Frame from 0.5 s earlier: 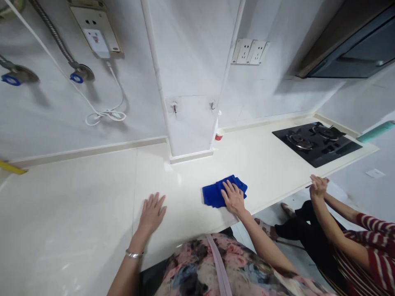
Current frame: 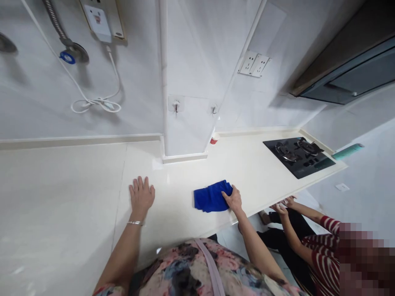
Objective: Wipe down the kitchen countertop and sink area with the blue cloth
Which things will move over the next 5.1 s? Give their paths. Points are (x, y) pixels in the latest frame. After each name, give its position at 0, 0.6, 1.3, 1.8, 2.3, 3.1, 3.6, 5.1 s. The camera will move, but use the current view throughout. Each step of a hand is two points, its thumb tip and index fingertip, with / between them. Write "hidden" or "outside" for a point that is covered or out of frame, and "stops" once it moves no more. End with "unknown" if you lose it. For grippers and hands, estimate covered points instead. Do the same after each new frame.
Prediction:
blue cloth: (213, 197) (220, 182) (206, 189) (205, 189) (181, 174) (183, 186) (177, 185) (148, 151)
left hand: (150, 185)/(144, 178) (151, 186)/(146, 179) (152, 187)/(147, 179) (151, 187)/(146, 179) (153, 187)/(147, 178) (165, 184)/(169, 177) (187, 194)/(184, 179) (156, 149)/(157, 146)
right hand: (222, 191)/(231, 186) (233, 172)/(234, 169) (207, 198)/(203, 191) (200, 188)/(203, 178) (177, 169)/(186, 161) (201, 188)/(200, 180) (217, 203)/(213, 194) (216, 203)/(214, 194)

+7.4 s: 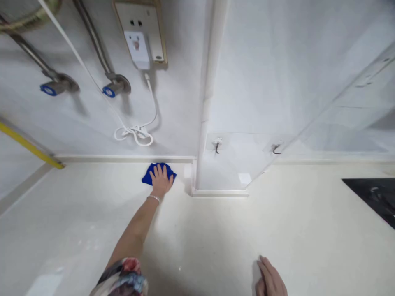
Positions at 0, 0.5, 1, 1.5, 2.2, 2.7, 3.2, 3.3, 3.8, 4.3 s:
blue cloth: (159, 174) (179, 204) (202, 251) (183, 239) (173, 220) (192, 267) (177, 223) (176, 207) (180, 177) (179, 168)
left hand: (171, 175)/(164, 166) (190, 208)/(187, 194) (212, 259)/(216, 238) (192, 240)/(204, 231) (185, 221)/(178, 203) (204, 276)/(206, 249) (189, 221)/(185, 205) (188, 204)/(185, 192) (191, 176)/(188, 171) (189, 168)/(185, 164)
right hand: (259, 281)/(258, 261) (257, 274)/(255, 259) (258, 271)/(254, 257) (260, 272)/(256, 256) (262, 274)/(255, 256) (264, 278)/(259, 259) stops

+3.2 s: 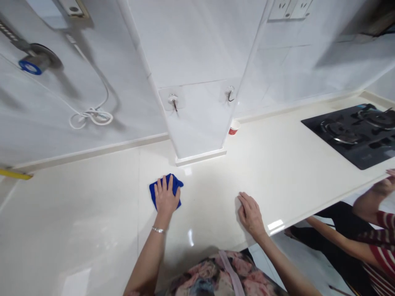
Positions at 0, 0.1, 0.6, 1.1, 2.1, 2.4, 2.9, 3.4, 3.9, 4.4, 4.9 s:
blue cloth: (166, 192) (162, 180) (160, 155) (158, 148) (226, 205) (225, 206) (255, 208) (269, 172) (237, 147) (236, 167) (265, 211)
left hand: (177, 187)/(170, 176) (173, 175)/(167, 166) (171, 152)/(167, 148) (167, 145)/(163, 143) (238, 219)/(241, 201) (198, 189)/(196, 179) (181, 171)/(170, 165) (181, 172)/(173, 165) (181, 173)/(173, 166) (181, 172)/(173, 164) (184, 170)/(175, 164)
right hand: (242, 207)/(238, 196) (242, 208)/(237, 195) (243, 207)/(237, 194) (243, 206)/(237, 192) (251, 204)/(244, 194) (221, 203)/(222, 190) (254, 207)/(252, 196) (265, 168)/(273, 163) (231, 145)/(236, 139) (231, 167)/(235, 158) (262, 210)/(264, 198)

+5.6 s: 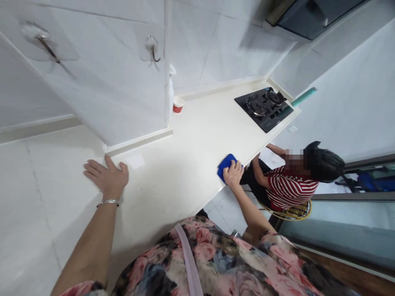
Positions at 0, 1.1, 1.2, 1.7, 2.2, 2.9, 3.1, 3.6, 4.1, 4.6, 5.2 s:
blue cloth: (229, 169) (216, 148) (215, 146) (157, 162) (176, 188) (189, 170) (167, 161) (105, 202) (201, 186) (208, 187) (215, 181)
left hand: (124, 164)/(106, 156) (122, 165)/(107, 157) (121, 165)/(107, 157) (121, 167)/(106, 158) (125, 174)/(109, 163) (42, 214)/(21, 208) (41, 216)/(18, 208) (40, 216)/(19, 209) (43, 211)/(21, 205) stops

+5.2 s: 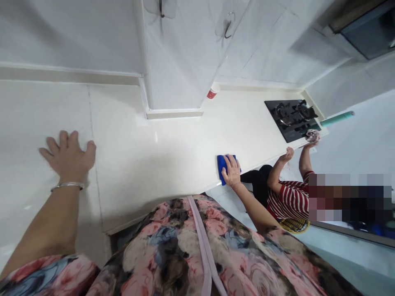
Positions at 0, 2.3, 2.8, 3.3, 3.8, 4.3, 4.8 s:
blue cloth: (228, 169) (226, 173) (193, 182) (190, 175) (188, 136) (123, 155) (132, 173)
left hand: (91, 142)/(76, 133) (18, 256)/outside (26, 251)/outside (25, 255)/outside (13, 262)/outside (7, 265)/outside (26, 253)/(1, 249)
right hand: (223, 169)/(224, 157) (218, 173)/(221, 162) (179, 185)/(185, 169) (182, 182)/(181, 167) (178, 131)/(189, 126) (106, 168)/(108, 148) (147, 164)/(140, 159)

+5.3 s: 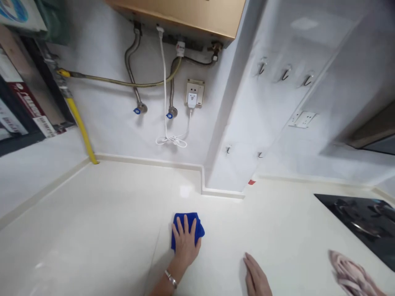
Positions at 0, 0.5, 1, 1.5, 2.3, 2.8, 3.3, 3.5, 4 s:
blue cloth: (187, 230) (183, 196) (192, 173) (193, 180) (192, 198) (203, 188) (200, 176) (200, 173) (199, 187)
left hand: (198, 236)/(196, 218) (190, 199)/(191, 190) (199, 174)/(199, 169) (201, 183)/(201, 177) (194, 200)/(193, 189) (204, 183)/(205, 179) (203, 169)/(203, 169) (201, 167)/(203, 165) (200, 180)/(204, 176)
right hand: (248, 271)/(243, 257) (251, 276)/(246, 259) (247, 276)/(248, 260) (252, 274)/(247, 258) (251, 272)/(247, 257) (253, 276)/(247, 258) (252, 278)/(248, 261) (255, 281)/(248, 261) (248, 273)/(245, 256)

